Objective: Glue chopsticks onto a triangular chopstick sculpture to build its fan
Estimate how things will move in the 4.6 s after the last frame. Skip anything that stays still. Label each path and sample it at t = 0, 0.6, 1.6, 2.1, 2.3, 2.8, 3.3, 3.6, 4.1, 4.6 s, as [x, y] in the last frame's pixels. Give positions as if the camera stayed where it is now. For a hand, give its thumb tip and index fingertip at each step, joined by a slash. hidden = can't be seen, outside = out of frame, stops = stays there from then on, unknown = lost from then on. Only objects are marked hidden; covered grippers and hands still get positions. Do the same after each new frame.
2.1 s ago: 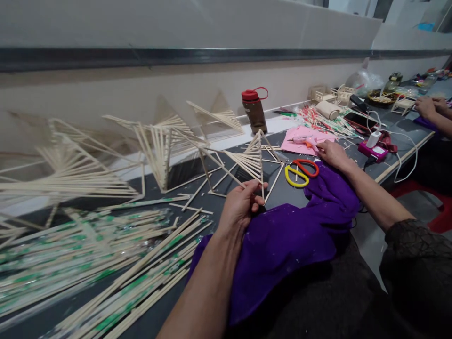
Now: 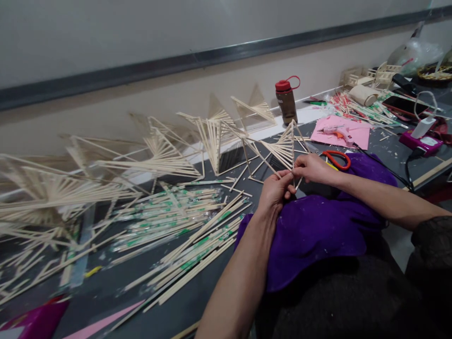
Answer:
triangular chopstick fan sculpture: [280, 153] [279, 151] [273, 152] [280, 157] [279, 157] [283, 159] [283, 158] [279, 157] [276, 154] [268, 151]
left hand: [296, 174]/[295, 175] [285, 166]/[285, 178] [258, 167]/[258, 168] [261, 169]/[262, 168] [259, 170]/[262, 168] [260, 171]/[267, 168] [261, 171]/[267, 170] [260, 170]/[263, 170] [258, 169]/[259, 168] [252, 166]/[252, 167]
right hand: [294, 171]/[295, 175] [307, 142]/[305, 134] [289, 176]/[287, 181] [294, 138]/[298, 148] unknown

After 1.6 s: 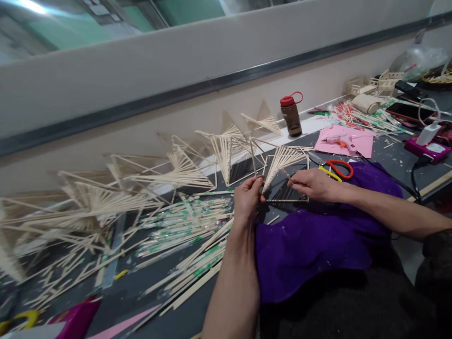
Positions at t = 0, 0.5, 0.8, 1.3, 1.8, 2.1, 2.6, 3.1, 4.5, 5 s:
triangular chopstick fan sculpture: [278, 164] [285, 168] [284, 167] [288, 170] [287, 169] [284, 168] [281, 165] [274, 162] [265, 154] [250, 150]
left hand: [264, 178]/[265, 178] [267, 180]/[269, 179] [266, 181]/[269, 178] [266, 182]/[273, 178] [267, 181]/[273, 180] [266, 181]/[269, 180] [264, 180]/[266, 179] [258, 177]/[259, 178] [249, 174]/[250, 173] [241, 174]/[242, 174]
right hand: [293, 187]/[291, 191] [297, 150]/[300, 159] unknown

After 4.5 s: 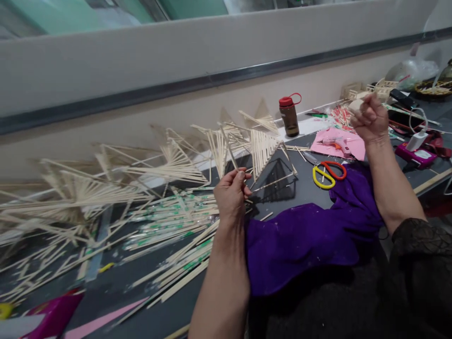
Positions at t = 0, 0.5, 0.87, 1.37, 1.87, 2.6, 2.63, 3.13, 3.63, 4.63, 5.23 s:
triangular chopstick fan sculpture: [261, 153] [246, 148] [248, 148] [259, 142] [247, 139] [253, 141] [253, 141] [255, 141] [264, 141] [276, 151] [278, 164]
left hand: [245, 171]/[245, 171] [236, 171]/[237, 171] [237, 169]/[239, 170] [246, 169]/[247, 169] [236, 167]/[238, 168] [242, 167]/[244, 167] [242, 167]/[244, 167] [239, 167]/[243, 166] [248, 168]/[251, 167] [262, 172]/[264, 171] [267, 178]/[267, 177]
right hand: [370, 92]/[364, 101] [397, 83]/[386, 90] unknown

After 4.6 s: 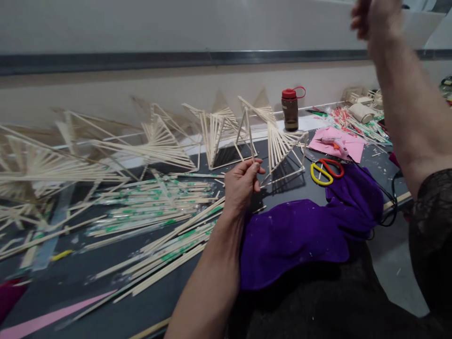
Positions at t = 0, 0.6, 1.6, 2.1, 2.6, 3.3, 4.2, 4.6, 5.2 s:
triangular chopstick fan sculpture: [278, 144] [276, 158] [277, 158] [276, 161] [273, 163] [272, 161] [273, 162] [277, 158] [277, 158]
left hand: [261, 164]/[262, 163] [264, 170]/[264, 170] [264, 171]/[263, 170] [268, 171]/[265, 175] [273, 176]/[269, 172] [273, 174]/[270, 169] [268, 168]/[266, 167] [292, 153]/[269, 124] [271, 178]/[273, 182]
right hand: [340, 5]/[338, 39] [296, 131]/[295, 135] [295, 146]/[298, 145] [321, 120]/[323, 120] [298, 170]/[295, 171] [282, 186]/[277, 191] [309, 80]/[310, 82] [281, 81]/[285, 94] [347, 115]/[349, 118]

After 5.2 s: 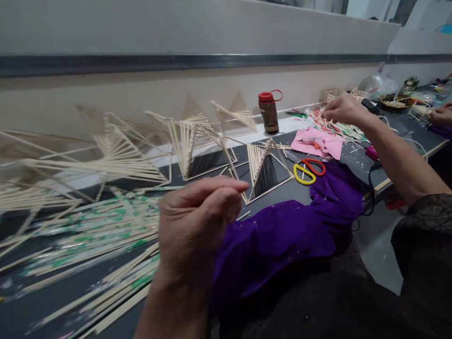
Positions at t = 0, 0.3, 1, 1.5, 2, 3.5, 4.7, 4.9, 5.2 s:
pink hot glue gun: [315, 142] [315, 142] [320, 136] [319, 115] [317, 122] [292, 159] [325, 161] stops
left hand: [244, 183]/[247, 186] [307, 193]/[307, 208] [312, 199]/[308, 211] [314, 185]/[314, 193] [319, 163]/[317, 156] [308, 173]/[306, 172] [325, 158]/[324, 171] [324, 159]/[321, 172] [327, 163]/[324, 174]
right hand: [323, 117]/[324, 120] [327, 141]/[329, 143] [324, 142]/[327, 145] [328, 131]/[329, 137] [323, 142]/[327, 149] [312, 177]/[309, 179] [323, 176]/[322, 176] [323, 168]/[324, 177] [316, 166]/[320, 179]

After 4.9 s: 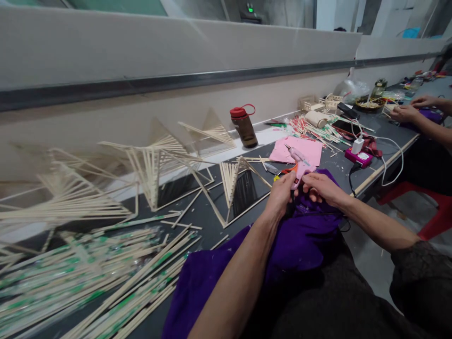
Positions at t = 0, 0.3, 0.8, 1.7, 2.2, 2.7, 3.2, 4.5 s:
pink hot glue gun: [301, 173] [303, 170] [312, 152] [311, 151] [311, 153] [312, 153] hidden [307, 154]
left hand: [299, 169]/[300, 182] [303, 173]/[303, 184] [303, 183]/[301, 177] [270, 195]/[272, 191] [224, 197]/[228, 194] [229, 202]/[234, 199] [232, 203]/[236, 200] [222, 205]/[229, 201]
right hand: [300, 178]/[304, 187] [294, 177]/[299, 189] [311, 153]/[312, 158] [313, 159]/[310, 162] [314, 157]/[315, 161] [316, 157]/[315, 161] [288, 160]/[291, 162] [293, 178]/[298, 175]

